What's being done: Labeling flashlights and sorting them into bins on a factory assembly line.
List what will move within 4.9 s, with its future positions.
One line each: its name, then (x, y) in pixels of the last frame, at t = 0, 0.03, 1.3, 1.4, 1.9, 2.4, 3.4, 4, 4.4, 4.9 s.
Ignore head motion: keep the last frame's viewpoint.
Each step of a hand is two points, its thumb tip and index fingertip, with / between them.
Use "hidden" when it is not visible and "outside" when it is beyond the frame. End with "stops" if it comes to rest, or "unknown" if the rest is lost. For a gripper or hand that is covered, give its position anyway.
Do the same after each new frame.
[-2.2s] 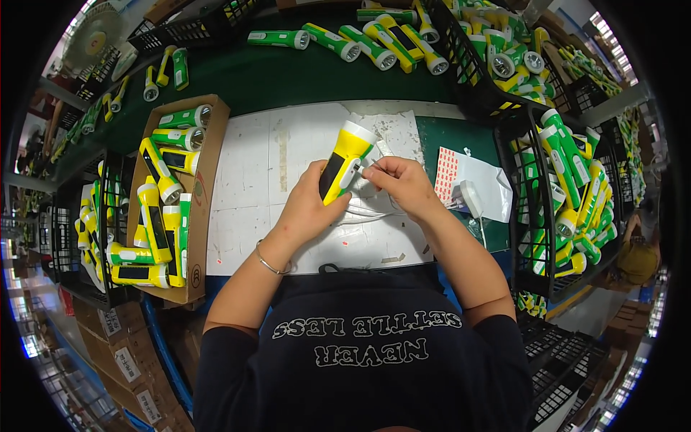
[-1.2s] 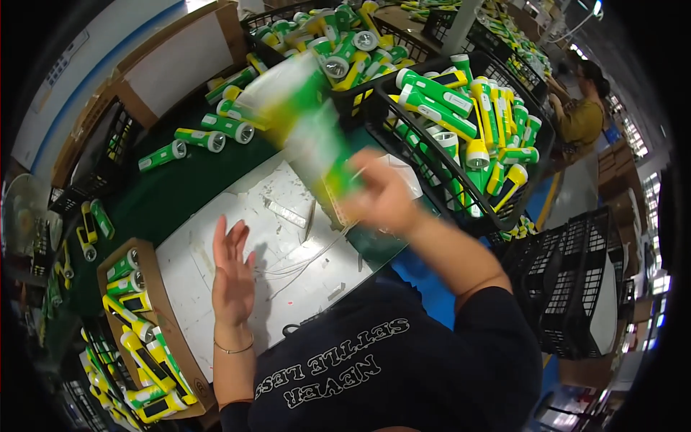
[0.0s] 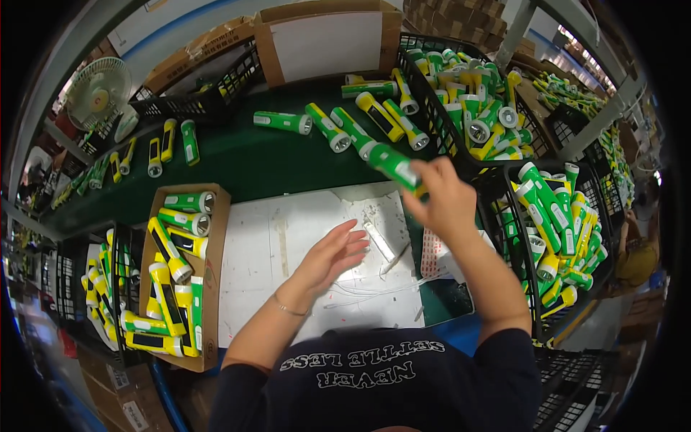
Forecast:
green and yellow flashlight: (395, 167) (387, 182) (346, 270) (333, 265) (335, 269) (337, 265) (330, 260) (339, 272) (353, 275) (342, 283)
left hand: (341, 231)/(355, 225) (342, 226)/(359, 221) (336, 248)/(348, 244) (314, 237)/(338, 238) (336, 250)/(341, 244) (341, 251)/(340, 238) (330, 260)/(328, 232) (340, 258)/(344, 244) (356, 290)/(347, 255) (312, 306)/(314, 284)
right hand: (407, 194)/(415, 172) (400, 215)/(408, 191) (360, 301)/(367, 300) (362, 328)/(368, 324) (353, 277)/(380, 279) (350, 287)/(359, 286) (355, 325)/(361, 325) (344, 299)/(367, 289) (376, 283)/(364, 240) (374, 296)/(363, 251)

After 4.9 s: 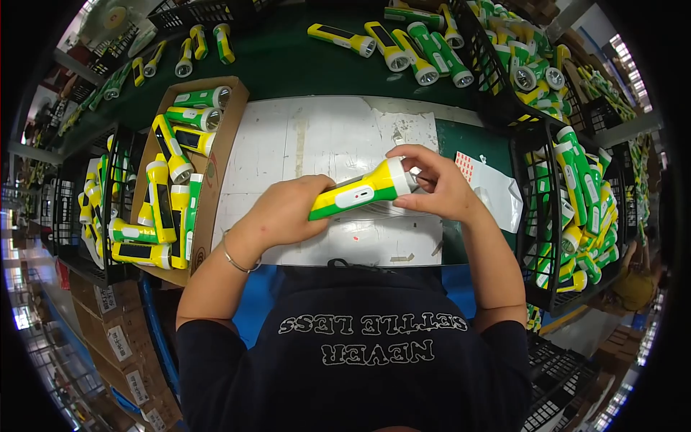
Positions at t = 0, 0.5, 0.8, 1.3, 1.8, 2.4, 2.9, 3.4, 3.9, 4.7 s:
green and yellow flashlight: (362, 190) (350, 177) (354, 185) (328, 158) (342, 171) (359, 165) (360, 165) (325, 147) (438, 145) (607, 224)
left hand: (322, 216)/(328, 191) (292, 199)/(296, 170) (321, 210)/(326, 177) (322, 194)/(314, 162) (353, 195)/(337, 168) (351, 193)/(339, 160) (356, 193)/(343, 161) (339, 169)/(320, 153) (344, 173)/(364, 137) (358, 160)/(372, 150)
right hand: (397, 210)/(390, 158) (407, 207)/(405, 146) (389, 214)/(385, 153) (371, 191)/(379, 155) (369, 178)/(373, 181) (374, 182)/(380, 190) (374, 177)/(379, 185) (377, 193)/(386, 197) (423, 213)/(449, 187) (579, 219)/(611, 214)

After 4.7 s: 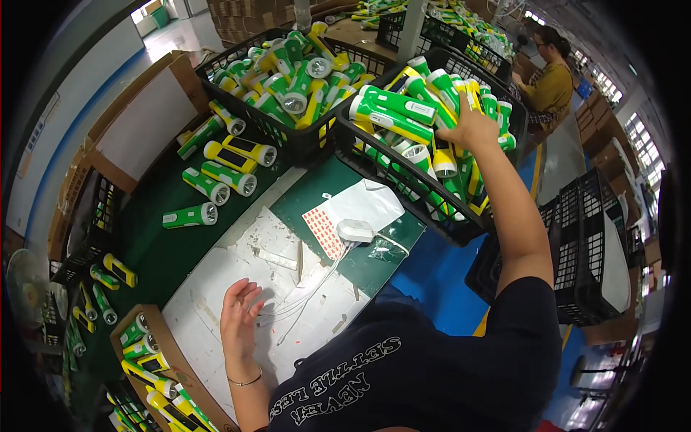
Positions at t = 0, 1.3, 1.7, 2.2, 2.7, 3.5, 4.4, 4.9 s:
green and yellow flashlight: (229, 177) (229, 177) (234, 179) (257, 308) (252, 307) (240, 312) (248, 308) (252, 302)
left hand: (238, 305)/(245, 282) (251, 297)/(254, 281) (235, 305)/(214, 289) (234, 297)/(257, 286) (231, 294)/(251, 290) (203, 306)/(233, 286) (224, 303)/(239, 285) (271, 316)/(247, 299)
right hand: (444, 135)/(464, 94) (244, 168)/(246, 148) (239, 189)/(221, 161) (261, 270)/(254, 256) (285, 294)/(288, 291) (300, 346)/(303, 337) (273, 330)/(287, 309) (270, 297)/(245, 268)

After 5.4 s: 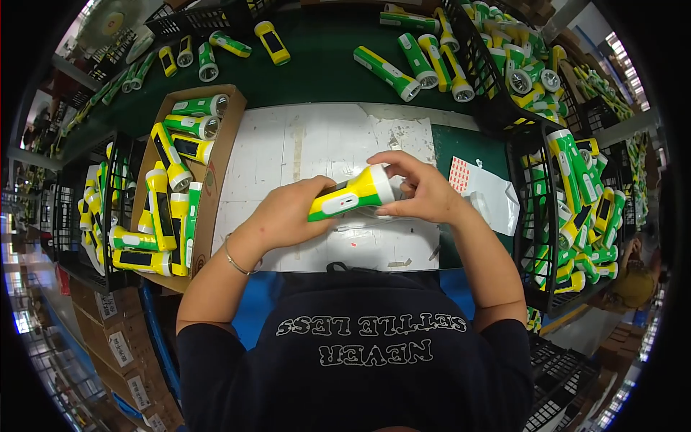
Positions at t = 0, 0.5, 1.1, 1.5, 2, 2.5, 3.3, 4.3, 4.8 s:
green and yellow flashlight: (352, 194) (323, 172) (359, 163) (350, 144) (598, 217) hidden hidden hidden hidden
green and yellow flashlight: (387, 72) (387, 72) (387, 72) (387, 72) (387, 72) (413, 69) (361, 190) (352, 187) (362, 186)
left hand: (326, 220)/(326, 193) (333, 197)/(317, 165) (349, 194)/(337, 154) (361, 169)/(353, 140) (357, 152)/(375, 140) (355, 169)/(364, 155) (353, 162)/(369, 170) (337, 150)/(357, 152) (367, 166)/(370, 157)
right hand: (382, 213)/(372, 165) (357, 189)/(361, 186) (373, 176)/(374, 178) (364, 209)/(373, 182) (589, 223)/(589, 241) (412, 106)/(428, 87) (400, 166)/(399, 163) (369, 269)/(382, 266) (372, 203)/(404, 208)

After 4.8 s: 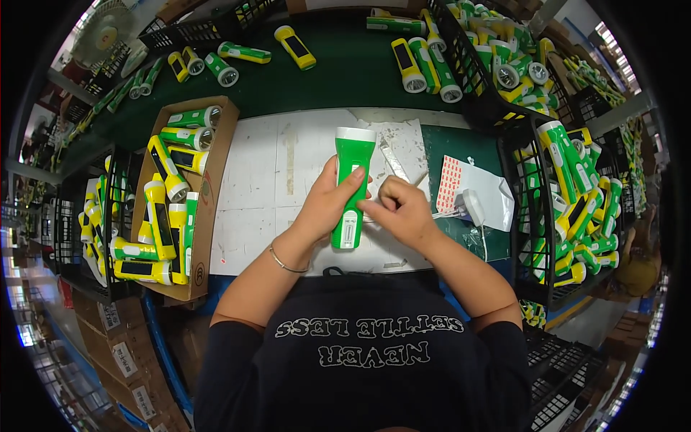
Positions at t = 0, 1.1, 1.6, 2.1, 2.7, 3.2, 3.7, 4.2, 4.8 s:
green and yellow flashlight: (351, 188) (323, 174) (350, 167) (353, 167) (588, 148) hidden hidden hidden hidden
green and yellow flashlight: (424, 65) (424, 65) (424, 65) (424, 65) (424, 65) (424, 65) (427, 75) (352, 158) (350, 179)
white charging cable: (375, 221) (362, 214) (380, 213) stops
left hand: (358, 168)/(361, 160) (328, 199)/(314, 176) (349, 201)/(336, 174) (348, 195)/(335, 163) (333, 165)/(347, 132) (353, 165)/(357, 141) (327, 169)/(327, 146) (340, 128)/(366, 139) (343, 150)/(361, 160)
right hand: (365, 205)/(397, 209) (346, 201)/(353, 189) (368, 179)/(369, 181) (368, 179)/(370, 185) (563, 180)/(564, 187) (509, 114)/(522, 108) (431, 85)/(433, 88) (385, 203)/(371, 191) (388, 208)/(384, 208)

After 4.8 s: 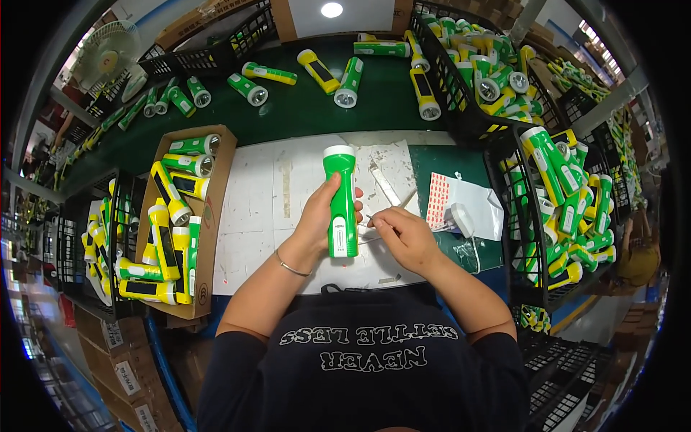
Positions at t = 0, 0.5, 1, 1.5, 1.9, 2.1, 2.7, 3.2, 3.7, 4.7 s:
green and yellow flashlight: (341, 201) (340, 209) (337, 208) (348, 214) (339, 220) (325, 214) (323, 215) (336, 204) stops
white charging cable: (370, 237) (370, 237) (370, 237) (370, 237) (370, 237) (359, 237) (356, 238) (369, 237) stops
left hand: (333, 175)/(351, 183) (330, 180)/(345, 186) (340, 186)/(345, 186) (319, 239)/(316, 214) (327, 247)/(321, 220) (332, 231)/(325, 208) (311, 204)/(327, 204) (345, 217)/(329, 196) (347, 217)/(329, 195) (350, 229)/(323, 188)
right hand: (378, 226)/(375, 226) (352, 256)/(363, 255) (347, 224)/(373, 226) (381, 230)/(371, 183) (366, 228)/(356, 184) (346, 218)/(348, 200) (341, 222)/(340, 213) (358, 210)/(356, 209) (360, 213)/(359, 208) (361, 207)/(370, 217)

